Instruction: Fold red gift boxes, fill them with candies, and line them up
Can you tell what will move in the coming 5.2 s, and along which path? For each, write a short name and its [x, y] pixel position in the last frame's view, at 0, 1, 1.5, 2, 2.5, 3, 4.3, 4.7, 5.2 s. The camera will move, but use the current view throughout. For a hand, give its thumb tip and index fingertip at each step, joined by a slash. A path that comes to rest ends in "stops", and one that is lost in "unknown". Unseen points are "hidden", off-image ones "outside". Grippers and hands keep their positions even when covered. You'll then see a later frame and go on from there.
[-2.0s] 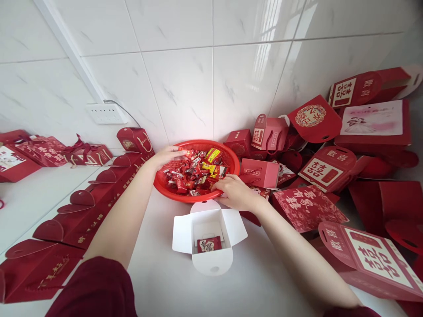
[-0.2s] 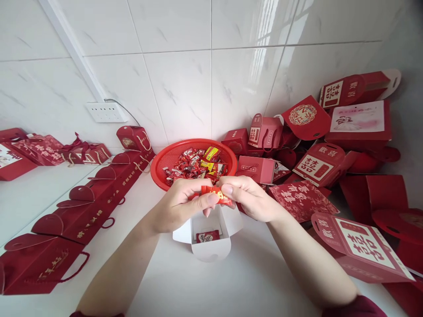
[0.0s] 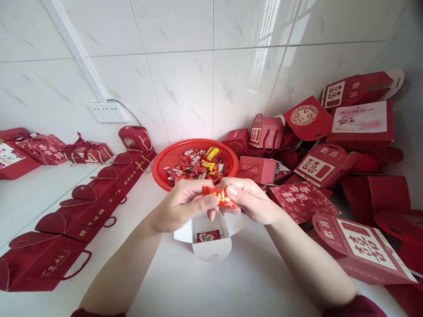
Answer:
orange-red candy with gold lettering: [219, 197] [211, 191] [215, 194] [213, 201] [214, 201] [200, 227] stops
left hand: [219, 197]/[215, 213] [209, 181]/[203, 202] [213, 184]/[205, 201] [216, 185]/[197, 203] [209, 184]/[203, 192] [200, 176]/[195, 189] [195, 188]/[203, 188] [193, 167]/[192, 163] [197, 179]/[194, 175]
right hand: [226, 188]/[233, 208] [219, 191]/[210, 185] [220, 196]/[217, 190] [218, 204]/[215, 196] [218, 204]/[210, 199] [205, 223]/[205, 226] [224, 187]/[218, 182] [225, 187]/[220, 185] [226, 186]/[221, 185]

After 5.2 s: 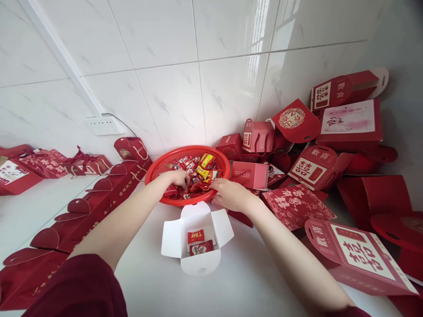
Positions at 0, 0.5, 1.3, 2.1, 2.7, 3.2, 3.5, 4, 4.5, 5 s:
red, black and white wrapped candy: hidden hidden hidden [190, 187] [188, 188] [187, 181] [193, 187] [192, 193] [195, 190] [197, 194]
left hand: [191, 187]/[188, 183] [187, 180]/[184, 179] [183, 176]/[179, 183] [190, 193]/[192, 196] [186, 182]/[188, 188] [194, 189]/[194, 192] [195, 195]/[195, 196] [194, 201]/[192, 204] [200, 203]/[197, 205] [203, 207]/[196, 214]
right hand: [217, 195]/[213, 193] [217, 195]/[214, 194] [220, 193]/[211, 193] [201, 183]/[207, 184] [197, 201]/[206, 202] [198, 188]/[201, 186] [198, 187]/[204, 190] [197, 194]/[206, 195] [198, 190]/[207, 195] [199, 191]/[198, 185]

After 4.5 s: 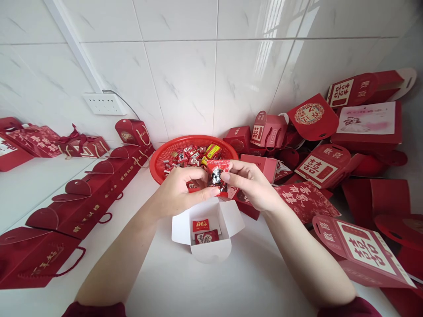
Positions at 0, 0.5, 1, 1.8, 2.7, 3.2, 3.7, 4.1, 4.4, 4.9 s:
red gift box with white interior and gold emblem: [209, 229] [209, 229] [209, 229] [209, 229] [219, 233] [221, 235] [222, 234] [231, 237] [230, 238] [229, 246]
red, black and white wrapped candy: [218, 174] [219, 179] [208, 213] [218, 222] hidden hidden hidden hidden hidden hidden
left hand: [219, 189]/[214, 192] [221, 194]/[211, 201] [199, 189]/[200, 194] [183, 191]/[181, 196] [207, 242]/[214, 218] [211, 235]/[214, 229] [213, 246]/[221, 226] [218, 255]/[233, 248] [217, 254]/[230, 248] [224, 267]/[230, 233]
right hand: [220, 175]/[226, 182] [218, 177]/[216, 171] [214, 214]/[206, 219] [240, 189]/[233, 193] [232, 254]/[231, 214] [234, 251]/[232, 238] [238, 249]/[227, 238] [250, 234]/[251, 205] [246, 249]/[239, 231] [245, 252]/[236, 235]

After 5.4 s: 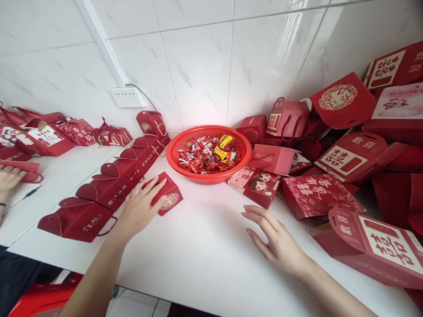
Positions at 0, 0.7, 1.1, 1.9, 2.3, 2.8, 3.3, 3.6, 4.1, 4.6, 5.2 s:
red gift box with white interior and gold emblem: [163, 194] [159, 186] [156, 181] [138, 128] [138, 124] [141, 134] [141, 134] [141, 135] [140, 134] [140, 131] [136, 130]
left hand: [162, 197]/[166, 180] [160, 190]/[164, 176] [154, 180]/[157, 170] [136, 117]/[129, 115] [138, 115]/[131, 110] [145, 127]/[139, 122] [144, 128]/[137, 122] [145, 130]/[138, 123] [145, 128]/[138, 122] [149, 127]/[133, 114] [237, 228]/[253, 205]
right hand: [252, 230]/[244, 216] [251, 230]/[241, 221] [250, 231]/[240, 221] [252, 224]/[241, 216] [252, 222]/[242, 217] [251, 224]/[240, 219] [250, 224]/[240, 219] [250, 224]/[240, 219] [251, 224]/[240, 220] [249, 224]/[238, 220] [266, 216]/[255, 211]

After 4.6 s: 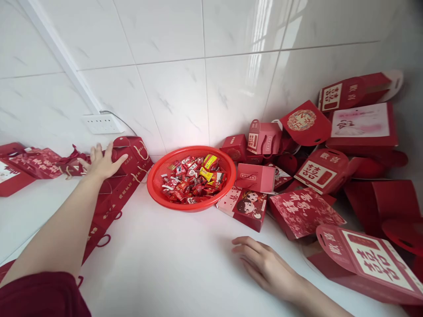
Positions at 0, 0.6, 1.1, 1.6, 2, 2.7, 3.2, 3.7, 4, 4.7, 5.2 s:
red gift box with gold emblem and cord handles: hidden outside outside outside outside [209, 246] [215, 257] [206, 249] [206, 251] [216, 243] [221, 245]
left hand: [130, 156]/[112, 144] [234, 268]/[248, 238] [233, 263]/[244, 237] [234, 265]/[244, 238] [227, 255]/[240, 238] [189, 238]/[200, 230] [207, 311]/[220, 286] [189, 243]/[192, 243] [195, 240]/[195, 246] [209, 269]/[199, 266] [212, 270]/[200, 277]
right hand: [247, 261]/[234, 256] [263, 252]/[251, 246] outside outside outside [222, 244]/[212, 244] [229, 247]/[226, 253] [244, 241]/[241, 254] [244, 262]/[225, 254] [231, 247]/[232, 249] [223, 269]/[232, 269]

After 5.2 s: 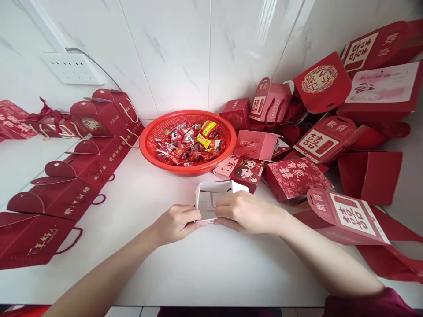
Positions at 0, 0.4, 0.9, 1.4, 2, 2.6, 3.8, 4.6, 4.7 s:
red gift box with gold emblem and cord handles: [215, 203] [220, 214] [217, 218] [214, 204] [207, 196] [206, 196] [210, 201] stops
left hand: [205, 223]/[194, 228] [208, 234]/[199, 235] [218, 245]/[206, 186] [215, 226]/[200, 177] [211, 219]/[193, 170] [208, 217]/[202, 181] [173, 218]/[177, 178] [183, 154]/[180, 154] [184, 154]/[180, 154]
right hand: [216, 221]/[224, 222] [224, 195]/[217, 184] [215, 192]/[208, 195] [226, 172]/[212, 189] [218, 189]/[216, 167] [213, 183]/[209, 180] [237, 164]/[234, 166] [242, 155]/[239, 155] [244, 154]/[241, 154]

